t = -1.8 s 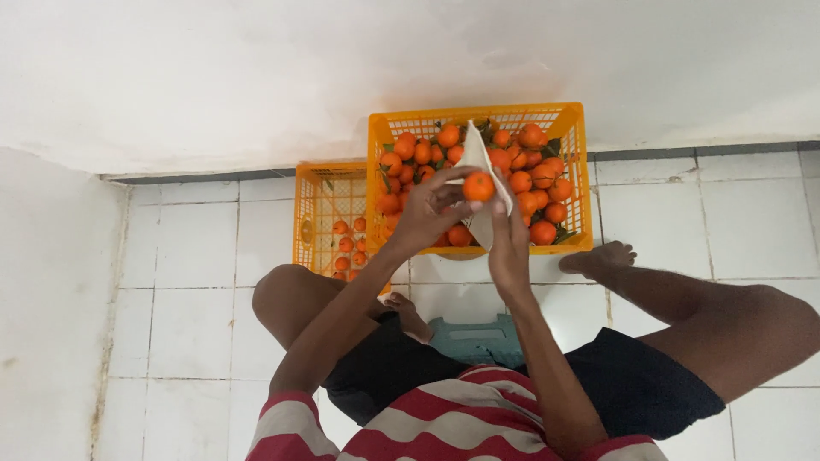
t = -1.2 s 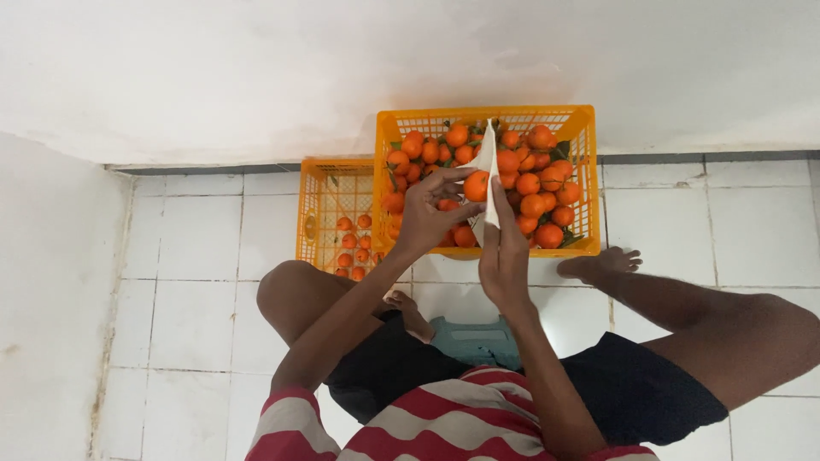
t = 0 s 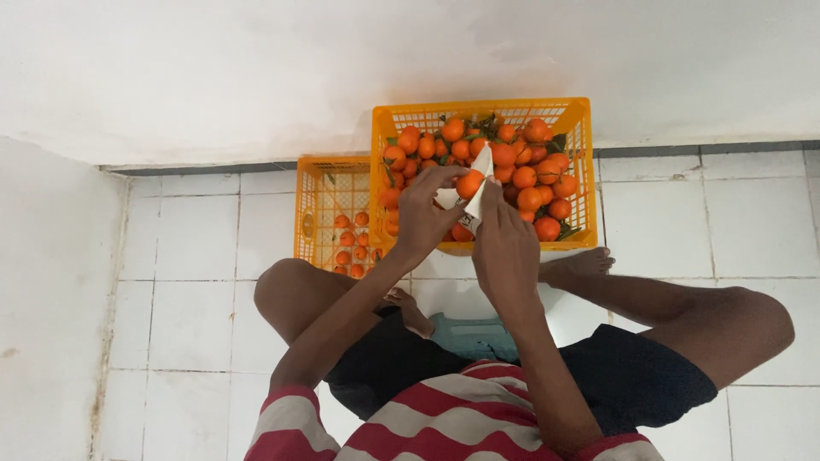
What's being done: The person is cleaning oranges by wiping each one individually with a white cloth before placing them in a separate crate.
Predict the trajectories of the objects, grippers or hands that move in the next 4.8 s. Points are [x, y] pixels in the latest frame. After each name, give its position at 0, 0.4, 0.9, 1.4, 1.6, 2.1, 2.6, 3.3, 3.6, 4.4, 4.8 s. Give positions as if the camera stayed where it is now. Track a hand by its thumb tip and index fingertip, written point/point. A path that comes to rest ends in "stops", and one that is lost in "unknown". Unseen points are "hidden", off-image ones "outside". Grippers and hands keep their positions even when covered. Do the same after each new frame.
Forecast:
white cloth with printed lettering: [477, 183] [472, 191] [475, 198] [475, 193] [474, 193] [481, 182] [477, 174] [470, 190] [460, 179] [465, 169] [469, 172]
orange: [470, 184] [467, 182] [467, 180] [478, 190] [474, 185] [476, 187] [471, 195] [447, 188] [449, 199] [457, 198] [461, 196]
left hand: [471, 198]/[468, 171] [462, 190]/[465, 177] [455, 179]/[466, 190] [481, 200]/[479, 181] [480, 204]/[475, 169] [472, 184]/[478, 140] [464, 169]/[483, 181] [452, 159]/[454, 192] [456, 174]/[452, 199] [462, 164]/[462, 198] [463, 160]/[469, 196]
right hand: [487, 221]/[488, 178] [482, 225]/[484, 187] [478, 225]/[483, 190] [493, 221]/[494, 183] [492, 226]/[494, 183] [498, 224]/[497, 178] [494, 220]/[488, 175] [478, 225]/[462, 187] [478, 217]/[459, 179] [484, 212]/[472, 171] [484, 217]/[480, 175]

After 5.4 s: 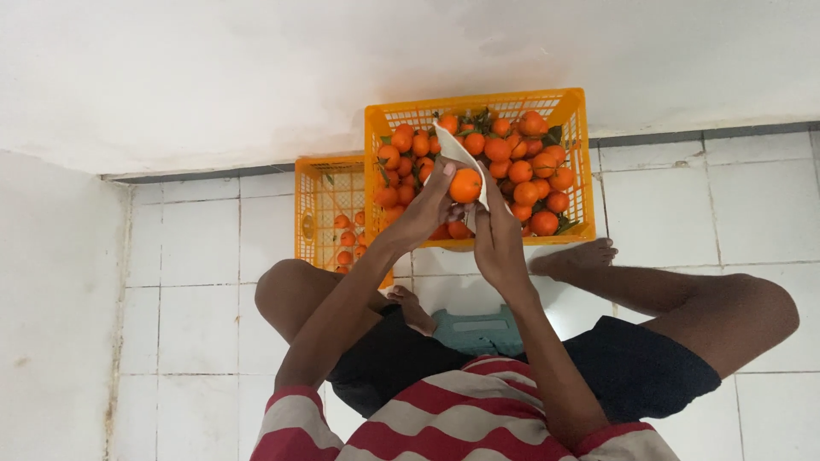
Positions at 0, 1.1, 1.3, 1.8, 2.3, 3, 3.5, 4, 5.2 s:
white cloth with printed lettering: [464, 160] [479, 168] [479, 163] [470, 186] [476, 165] [491, 161] [482, 199] [480, 210] [484, 163]
orange: [465, 186] [469, 170] [476, 176] [470, 173] [485, 181] [483, 188] [497, 192] [497, 195] [484, 176]
left hand: [447, 161]/[474, 177] [462, 176]/[474, 149] [470, 190]/[473, 159] [473, 187]/[469, 170] [493, 201]/[482, 159] [490, 206]/[476, 173] [497, 209]/[488, 173] [497, 209]/[496, 175] [489, 199]/[476, 157]
right hand: [490, 215]/[484, 171] [486, 222]/[486, 172] [497, 213]/[498, 164] [496, 211]/[489, 169] [505, 187]/[508, 161] [503, 193]/[499, 166] [519, 179]/[488, 170] [515, 181]/[483, 175] [493, 201]/[507, 165]

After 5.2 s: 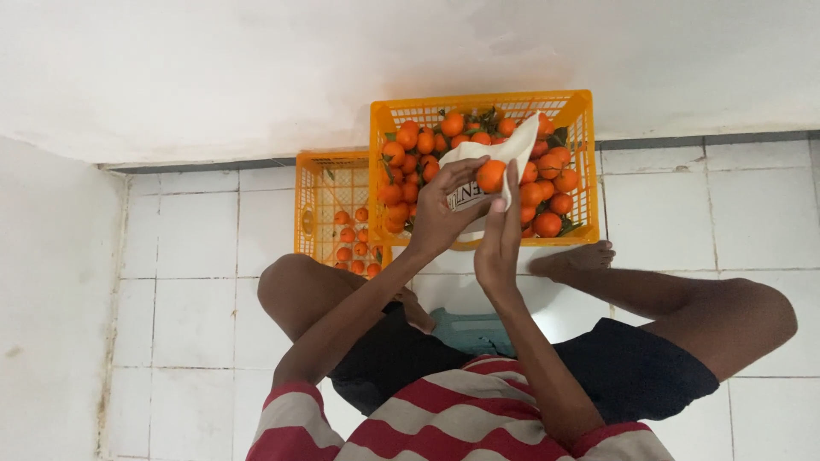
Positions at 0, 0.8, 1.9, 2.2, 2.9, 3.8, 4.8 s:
white cloth with printed lettering: [493, 164] [500, 164] [492, 182] [486, 185] [490, 167] stops
orange: [492, 177] [504, 189] [485, 186] [484, 200] [485, 183] [502, 202] [499, 190]
left hand: [496, 199]/[484, 157] [503, 208]/[501, 169] [482, 201]/[490, 166] [477, 211]/[487, 176] [488, 204]/[484, 161] [500, 219]/[490, 180] [499, 209]/[489, 172]
right hand: [502, 202]/[516, 166] [531, 189]/[518, 163] [522, 209]/[500, 171] [516, 213]/[492, 173] [508, 211]/[508, 162] [525, 193]/[517, 173] [529, 204]/[522, 183]

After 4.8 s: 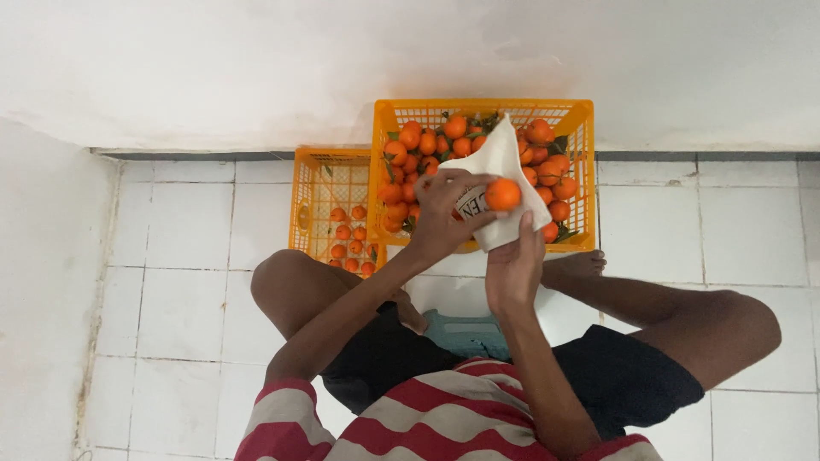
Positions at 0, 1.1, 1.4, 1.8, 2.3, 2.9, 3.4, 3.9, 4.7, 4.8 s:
white cloth with printed lettering: [496, 177] [494, 183] [491, 200] [498, 203] [509, 207] [488, 202] [502, 204] [505, 205] [502, 205] [499, 210]
orange: [502, 195] [509, 217] [485, 183] [488, 189] [358, 142] [328, 220] [357, 247] [361, 237] hidden hidden
left hand: [501, 213]/[493, 176] [504, 231]/[498, 194] [486, 206]/[478, 171] [488, 207]/[477, 175] [368, 153]/[345, 134] [335, 227]/[323, 230] [364, 251]/[352, 243] [378, 246]/[368, 238] [325, 196]/[322, 188] [307, 168]/[300, 152]
right hand: [531, 210]/[525, 189] [532, 212]/[520, 198] [523, 211]/[513, 194] [533, 211]/[522, 194] [562, 204]/[557, 203] [507, 205]/[537, 209] [539, 208]/[552, 211] [537, 206]/[558, 205] [546, 211]/[550, 216] [542, 215]/[546, 224]

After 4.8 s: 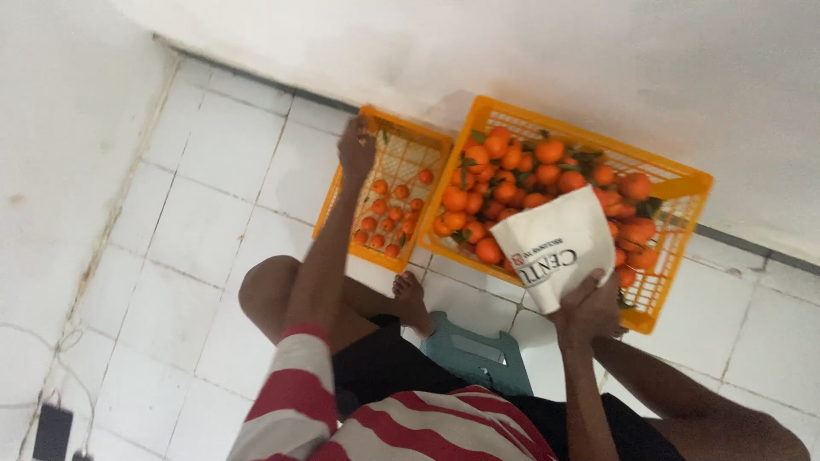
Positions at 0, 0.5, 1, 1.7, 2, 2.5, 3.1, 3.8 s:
white cloth with printed lettering: [555, 247] [680, 271] [788, 323] [761, 335] [705, 300] [616, 241] [607, 233] [603, 232]
orange: [534, 201] [534, 201] [534, 201] [543, 187] [572, 183] [601, 257] [606, 271] [604, 259]
left hand: [367, 135]/[365, 116] [505, 173]/[518, 154] [528, 204]/[536, 181] [531, 191]/[551, 176] [558, 184]/[572, 161] [590, 275]/[613, 227] [598, 291]/[624, 252] [594, 277]/[610, 238]
right hand: [601, 271]/[599, 278] [779, 331]/[772, 305] outside outside [776, 340]/[758, 299] [636, 287]/[633, 239] [646, 274]/[636, 241] [617, 275]/[623, 239]

